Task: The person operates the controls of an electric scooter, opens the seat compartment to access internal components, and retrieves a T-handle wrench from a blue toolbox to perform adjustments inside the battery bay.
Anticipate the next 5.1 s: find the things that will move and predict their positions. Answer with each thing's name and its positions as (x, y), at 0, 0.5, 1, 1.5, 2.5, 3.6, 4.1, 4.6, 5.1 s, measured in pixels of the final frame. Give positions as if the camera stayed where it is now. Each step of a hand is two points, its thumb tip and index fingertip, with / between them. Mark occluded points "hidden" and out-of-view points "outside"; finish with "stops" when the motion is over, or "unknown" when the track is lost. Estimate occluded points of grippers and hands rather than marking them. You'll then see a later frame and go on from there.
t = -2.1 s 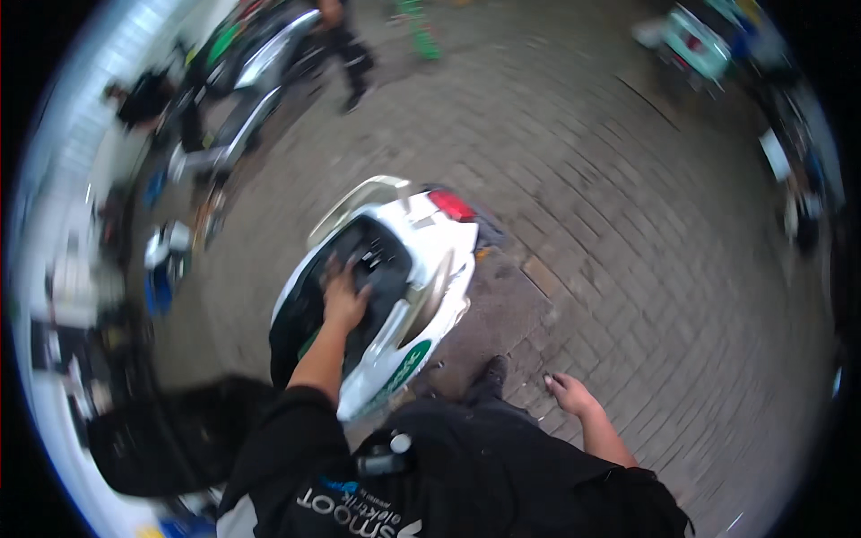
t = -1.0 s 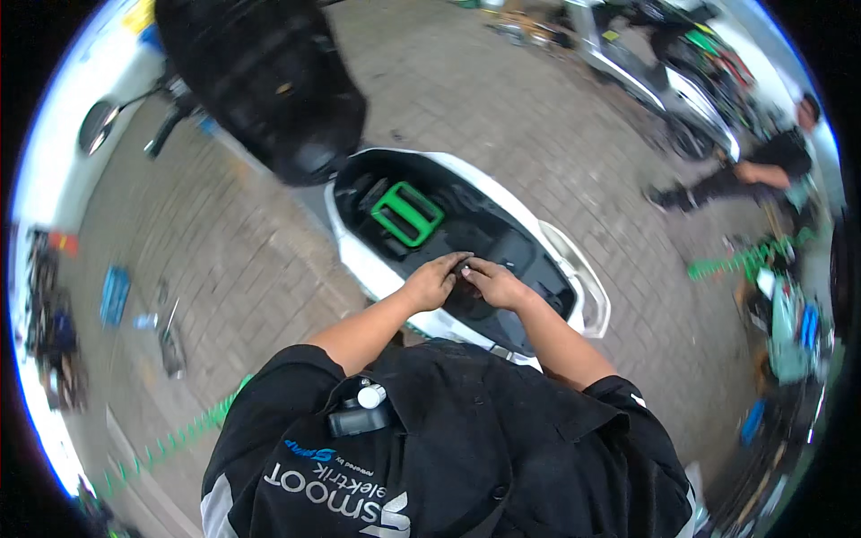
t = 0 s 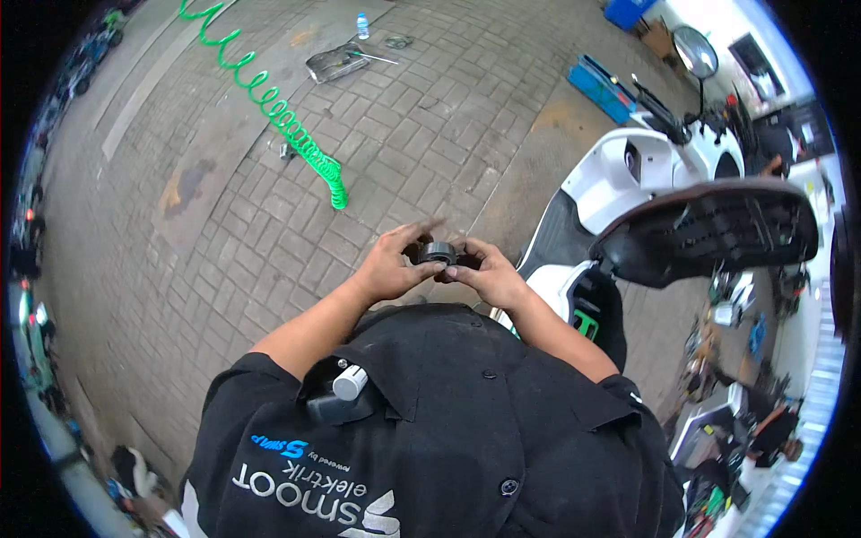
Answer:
roll of black electrical tape: (437, 256) (456, 266) (454, 257) (465, 262) (464, 275) (470, 275) (472, 276) (462, 274) (465, 278)
left hand: (439, 266)/(444, 221) (454, 287)/(464, 237) (455, 284)/(457, 220) (452, 287)/(461, 226) (437, 278)/(443, 265) (445, 280)/(449, 268) (446, 282)/(447, 271) (433, 255)/(432, 243) (447, 276)/(449, 262)
right hand: (449, 270)/(443, 252) (461, 273)/(458, 251) (462, 260)/(461, 244) (470, 263)/(474, 251) (448, 293)/(460, 261) (453, 289)/(472, 264) (455, 288)/(475, 262) (456, 297)/(464, 260) (455, 298)/(465, 263)

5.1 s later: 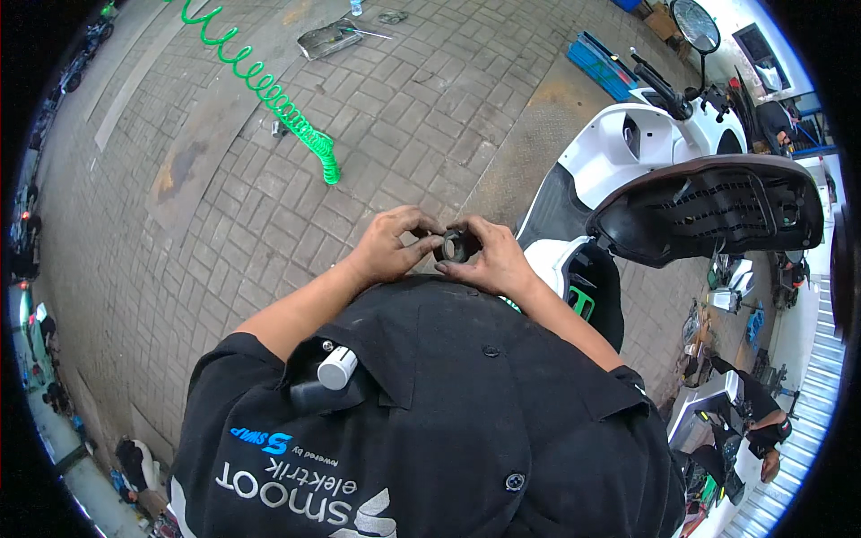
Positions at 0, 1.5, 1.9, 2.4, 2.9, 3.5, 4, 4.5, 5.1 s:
roll of black electrical tape: (453, 247) (466, 239) (456, 241) (461, 233) (452, 236) (457, 241) (461, 253) (456, 239) (473, 208)
left hand: (434, 246)/(436, 231) (420, 230)/(423, 227) (415, 238)/(419, 226) (401, 214)/(405, 181) (375, 217)/(376, 188) (420, 247)/(435, 204) (446, 265)/(448, 250) (441, 255)/(438, 243) (449, 259)/(465, 239)
right hand: (442, 268)/(453, 231) (464, 262)/(455, 210) (473, 258)/(443, 225) (453, 244)/(447, 211) (441, 240)/(445, 233) (460, 251)/(463, 244) (463, 263)/(464, 256) (463, 248)/(469, 244) (469, 211)/(466, 181)

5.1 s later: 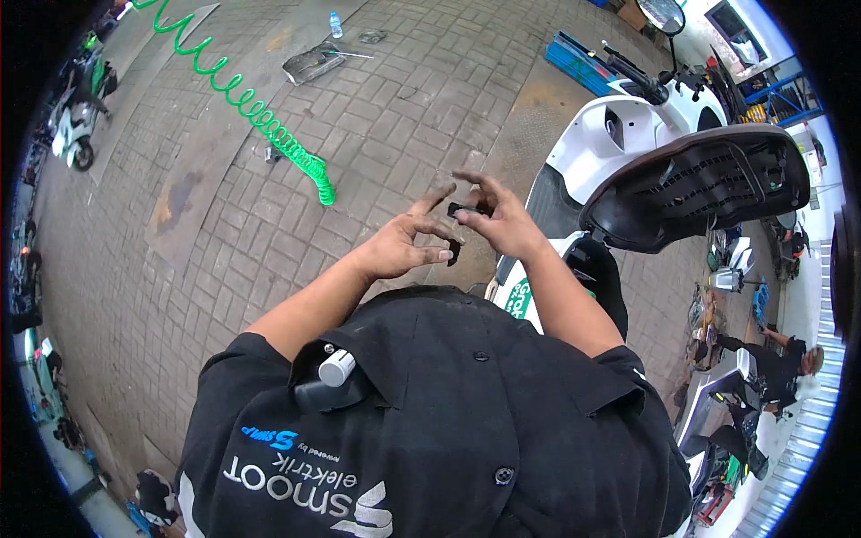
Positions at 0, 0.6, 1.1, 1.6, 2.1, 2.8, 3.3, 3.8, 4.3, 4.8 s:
roll of black electrical tape: (464, 211) (459, 220) (447, 226) (438, 227) (440, 269) (500, 308) (501, 300) stops
strip of black tape: (453, 253) (454, 242) (456, 239) (458, 230) (551, 287) (558, 409) stops
left hand: (446, 262)/(459, 242) (441, 246)/(459, 226) (436, 238)/(451, 210) (431, 242)/(447, 207) (441, 281)/(460, 271) (497, 317)/(510, 315) (498, 309)/(511, 307) stops
right hand: (460, 215)/(455, 186) (469, 211)/(466, 202) (457, 235)/(456, 236) (471, 243)/(471, 246) (557, 301)/(555, 299) (563, 410)/(561, 413) (559, 421)/(555, 429) (554, 422)/(554, 430) stops

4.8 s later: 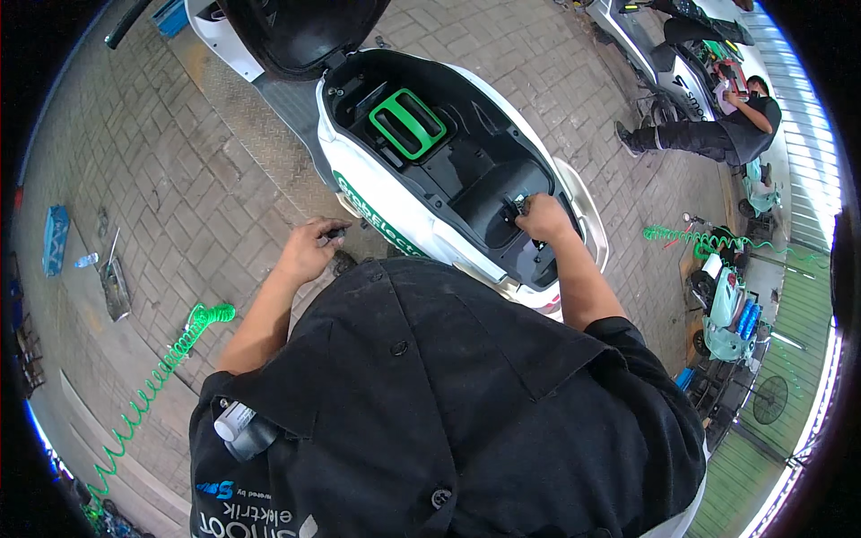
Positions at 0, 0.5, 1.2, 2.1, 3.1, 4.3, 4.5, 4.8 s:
roll of black electrical tape: (331, 234) (329, 235) (329, 233) (338, 242) (240, 180) (319, 183) (391, 250) hidden
left hand: (340, 241)/(346, 223) (336, 244)/(343, 226) (333, 244)/(343, 225) (341, 251)/(350, 232) (241, 186)/(251, 176) (275, 180)/(301, 137) (254, 178)/(276, 150) (187, 185)/(203, 169)
right hand: (521, 220)/(530, 216) (518, 219)/(526, 212) (520, 226)/(520, 206) (502, 243)/(505, 207) (486, 211)/(524, 215) (319, 185)/(330, 173) (391, 265)/(401, 267) (359, 299)/(361, 298)

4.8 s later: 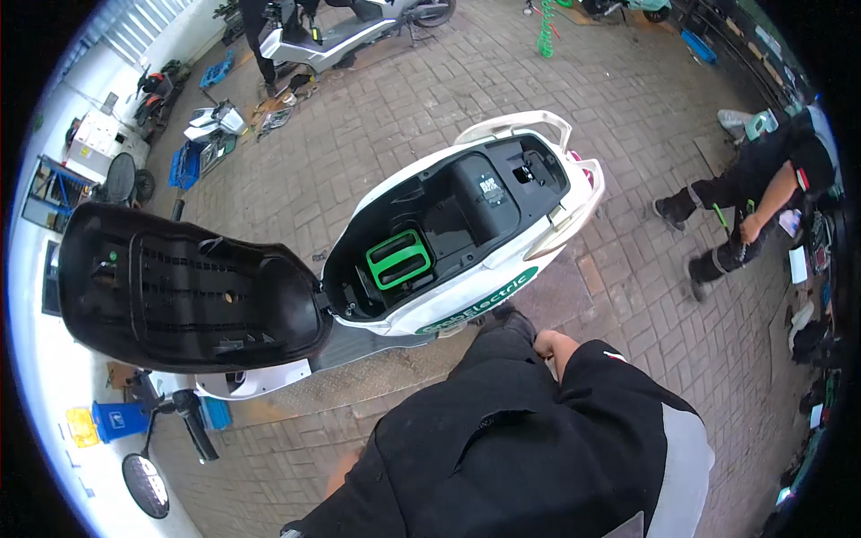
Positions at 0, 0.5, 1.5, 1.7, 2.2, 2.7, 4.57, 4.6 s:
left hand: (367, 454)/(363, 437) (358, 443)/(353, 427) (372, 447)/(364, 430) (378, 443)/(369, 429) (414, 423)/(406, 412) (429, 399)/(417, 390) (376, 526)/(369, 524) (377, 524)/(370, 521)
right hand: (536, 352)/(537, 350) (528, 347)/(531, 352) (520, 328)/(531, 325) (520, 309)/(527, 302) (486, 252)/(500, 249) (484, 232)/(485, 227) (358, 461)/(356, 449) (350, 462)/(348, 450)

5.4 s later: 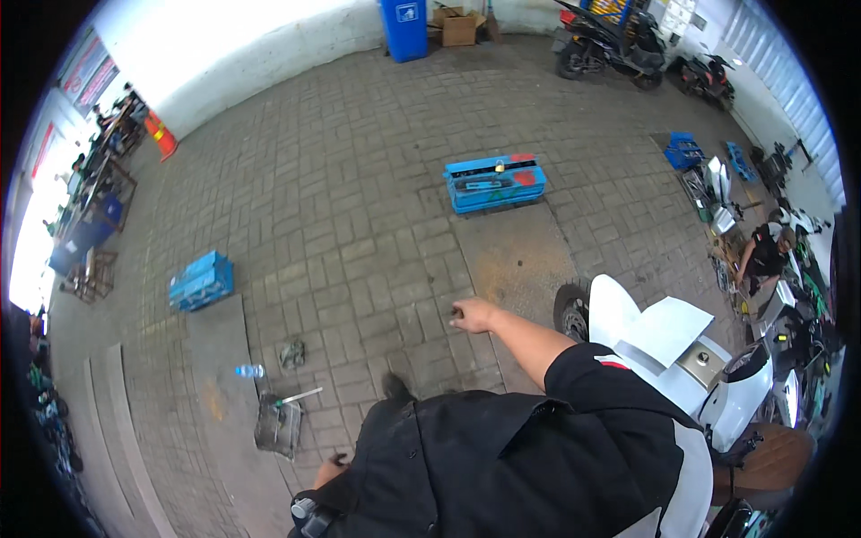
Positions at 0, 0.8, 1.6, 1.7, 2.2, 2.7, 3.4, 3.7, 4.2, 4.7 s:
blue metal toolbox with red paint marks: (495, 183) (495, 183) (499, 184) (497, 185) (498, 187) (496, 192) (497, 201) (500, 192) (499, 197) (501, 184)
left hand: (352, 460)/(345, 451) (363, 188)/(366, 183) (406, 186)/(405, 188) (404, 184)/(402, 187) (406, 185)/(404, 187) (406, 190)/(404, 191) (407, 189)/(406, 190) (408, 187)/(406, 189) (407, 182)/(406, 185) (408, 176)/(406, 180)
right hand: (454, 325)/(457, 310) (499, 294)/(505, 299) (472, 193)/(475, 191) (470, 194)/(474, 191) (482, 203)/(491, 212) (494, 212)/(493, 221) (494, 225)/(498, 238) (482, 197)/(486, 204) (477, 183)/(474, 194) (470, 162)/(469, 173)

